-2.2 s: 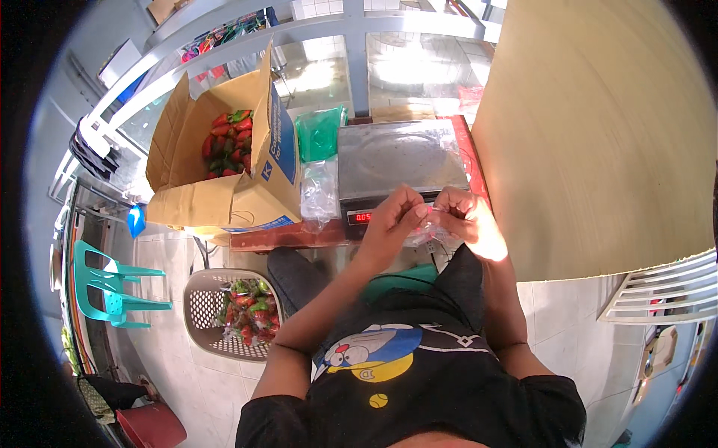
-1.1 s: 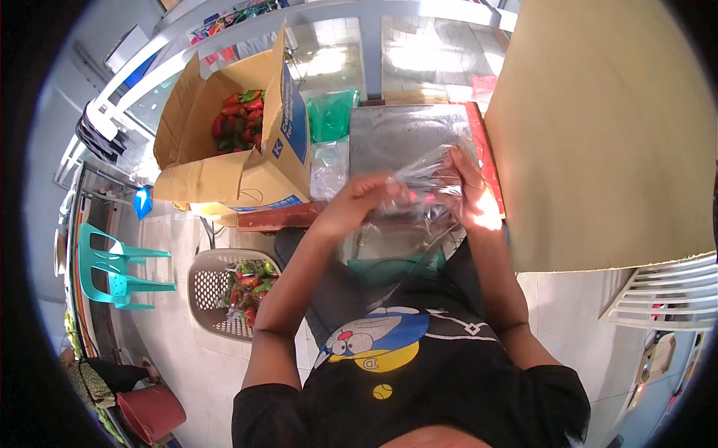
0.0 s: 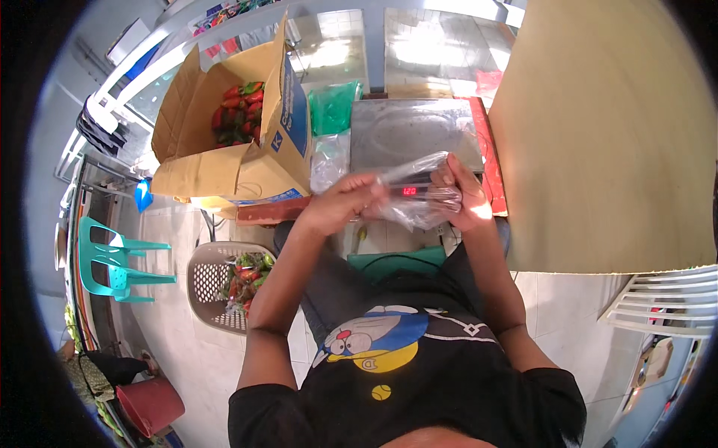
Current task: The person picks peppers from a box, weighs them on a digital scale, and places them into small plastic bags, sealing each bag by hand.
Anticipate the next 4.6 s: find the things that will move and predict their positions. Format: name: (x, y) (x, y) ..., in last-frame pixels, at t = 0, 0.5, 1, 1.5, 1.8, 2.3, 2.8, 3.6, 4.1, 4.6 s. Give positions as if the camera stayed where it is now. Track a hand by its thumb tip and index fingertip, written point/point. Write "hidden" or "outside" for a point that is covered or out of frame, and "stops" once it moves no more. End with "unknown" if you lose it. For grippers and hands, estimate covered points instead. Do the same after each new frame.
clear plastic bag: (415, 196) (397, 216) (392, 225) (410, 205) (408, 193) (412, 181) (406, 180) stops
left hand: (382, 192)/(390, 192) (352, 202)/(356, 204) (241, 120)/(237, 119) (252, 133)/(257, 139) (255, 135)/(263, 138) (279, 126)/(283, 128) (282, 127)/(282, 125) (276, 139)/(281, 141) (268, 140)/(273, 143) (262, 137)/(261, 138)
right hand: (454, 161)/(451, 184) (439, 211)/(441, 222) (414, 232)/(415, 224) (430, 210)/(430, 213) (434, 200)/(429, 204) (433, 187)/(428, 192) (428, 187)/(423, 194) (427, 189)/(421, 193) (426, 189)/(421, 194) (430, 189)/(428, 193)

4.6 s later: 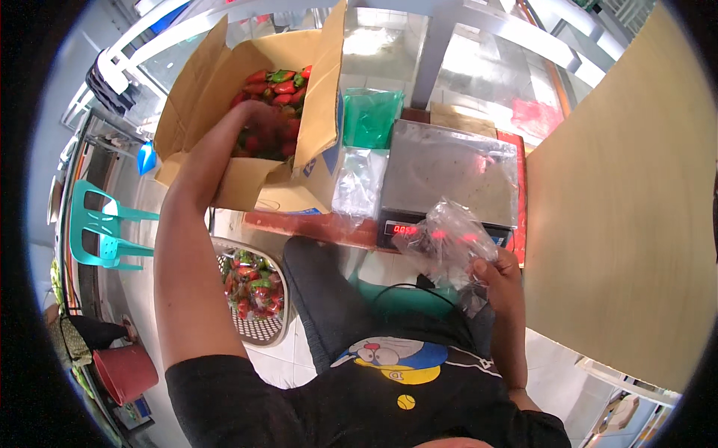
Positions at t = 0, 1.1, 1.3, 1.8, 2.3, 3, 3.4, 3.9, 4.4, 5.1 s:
clear plastic bag: (449, 246) (492, 280) (485, 274) (481, 271) (509, 262) (532, 252) (534, 254) (535, 259) (427, 281) (399, 247)
handful of green and orange peppers: (267, 132) (460, 160) (461, 161) (461, 162) (453, 168) (465, 174) (458, 176) (459, 169) (460, 175) (451, 174)
left hand: (285, 135)/(282, 133) (460, 179)/(460, 156) (458, 180)/(464, 154) (459, 184)/(463, 140) (444, 171)/(423, 143) (451, 205)/(462, 182) (435, 211)/(437, 186) (447, 199)/(460, 181) (425, 231)/(429, 212) (365, 252)/(362, 245)
right hand: (476, 262)/(470, 259) (511, 298)/(501, 299) (506, 292)/(496, 295) (504, 288)/(494, 290) (527, 282)/(520, 282) (547, 275)/(539, 273) (553, 277)/(543, 277) (553, 283)/(545, 283) (438, 303)/(440, 293) (443, 199)/(444, 151)

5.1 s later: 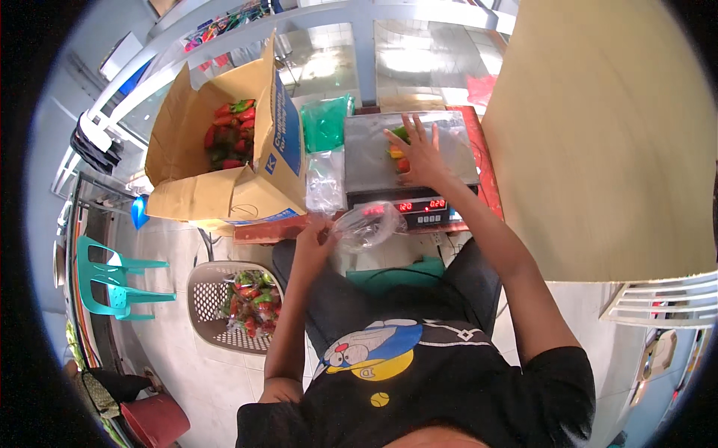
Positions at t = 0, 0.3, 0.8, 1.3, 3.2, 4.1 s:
clear plastic bag: (368, 225) (364, 205) (370, 159) (373, 152) (419, 150) (424, 162)
handful of green and orange peppers: (399, 150) (396, 145) (401, 141) (399, 135) (437, 171) (428, 162)
left hand: (337, 235)/(334, 231) (337, 213)/(332, 212) (348, 166)/(344, 156) (358, 159)/(349, 153) (396, 179)/(393, 171) (408, 181)/(398, 189)
right hand: (400, 176)/(387, 132) (400, 165)/(387, 136) (404, 158)/(395, 138) (402, 153)/(397, 138) (456, 150)/(431, 150) (446, 158)/(436, 146)

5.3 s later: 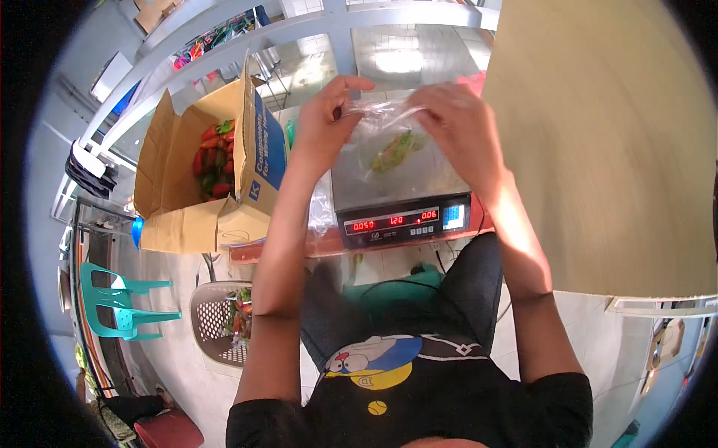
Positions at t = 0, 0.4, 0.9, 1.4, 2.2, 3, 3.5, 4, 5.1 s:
clear plastic bag: (390, 137) (420, 197) (383, 240) (424, 234) (393, 261) (370, 261) (377, 266) (354, 267) (435, 268)
handful of green and orange peppers: (394, 151) (409, 246) (388, 268) (406, 281) (382, 288) (365, 282) (377, 276) (350, 278) (435, 271)
left hand: (363, 117)/(372, 96) (412, 172)/(431, 161) (320, 167)/(325, 153) (417, 231)/(426, 242) (396, 243)/(396, 233) (375, 251)/(378, 233) (381, 253)/(382, 245) (360, 258)/(358, 247) (438, 234)/(436, 221)
right hand: (418, 109)/(416, 101) (465, 114)/(477, 83) (389, 233)/(378, 230) (472, 146)/(431, 138) (405, 244)/(389, 220) (413, 261)/(413, 238) (400, 243)/(395, 234) (453, 253)/(455, 255) (421, 211)/(411, 206)

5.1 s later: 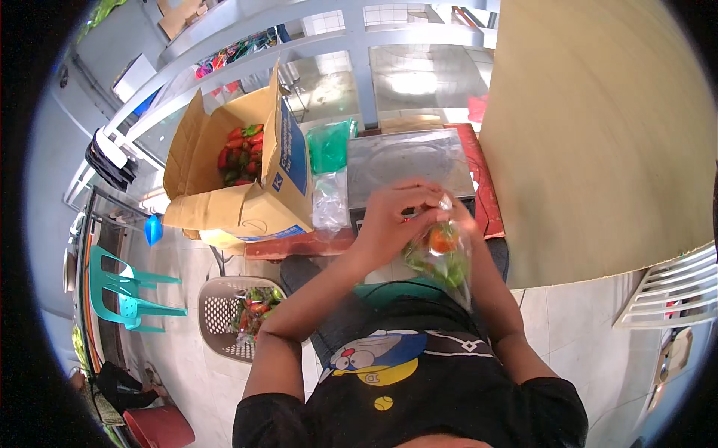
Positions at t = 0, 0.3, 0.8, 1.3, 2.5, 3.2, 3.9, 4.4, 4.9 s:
clear plastic bag: (440, 253) (431, 185) (439, 215) (465, 247) (442, 218) (444, 195) (424, 182) (415, 168) (426, 182)
handful of green and orange peppers: (440, 255) (431, 185) (440, 217) (466, 252) (444, 220) (445, 196) (426, 181) (415, 164) (432, 187)
left hand: (442, 215)/(440, 202) (422, 189)/(417, 184) (428, 195)/(425, 188) (443, 220)/(440, 211) (417, 205)/(414, 204) (412, 186)/(409, 182) (408, 191)/(403, 189) (411, 191)/(411, 173) (415, 203)/(417, 178)
right hand: (429, 205)/(421, 201) (416, 229)/(408, 238) (438, 207)/(425, 211) (441, 226)/(431, 220) (424, 214)/(413, 223) (420, 206)/(410, 200) (417, 210)/(409, 214) (427, 168)/(425, 167) (424, 180)/(424, 169)

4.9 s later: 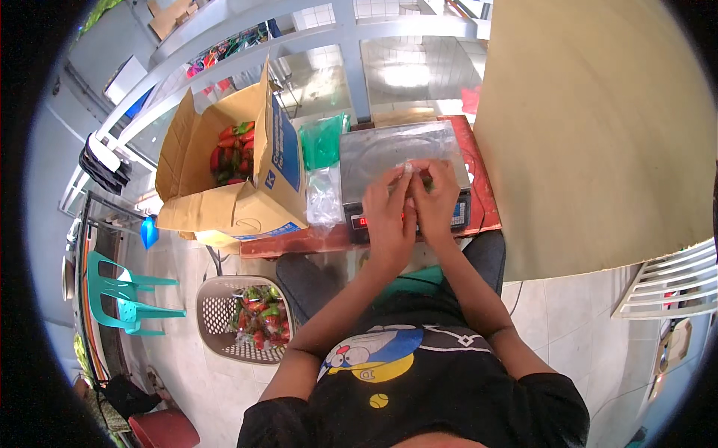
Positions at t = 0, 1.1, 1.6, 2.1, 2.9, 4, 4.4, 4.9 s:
clear plastic bag: (417, 177) (400, 207) (397, 221) (353, 246) (264, 311) stops
handful of green and orange peppers: (424, 181) (400, 220) (398, 225) (355, 251) (265, 313) stops
clear plastic bag: hidden hidden hidden (319, 198) (319, 198) (357, 194) (375, 200) (385, 178)
left hand: (408, 198)/(408, 173) (394, 194)/(392, 188) (392, 201)/(390, 197) (338, 226)/(335, 226) (315, 224)/(309, 212) (335, 177)/(333, 166) (352, 178)/(354, 179) (339, 155)/(341, 145)
right hand: (416, 175)/(416, 163) (405, 186)/(411, 180) (402, 194)/(402, 192) (353, 233)/(353, 223) (410, 227)/(404, 223) (405, 176)/(388, 167) (389, 180)/(386, 173) (417, 170)/(410, 185)

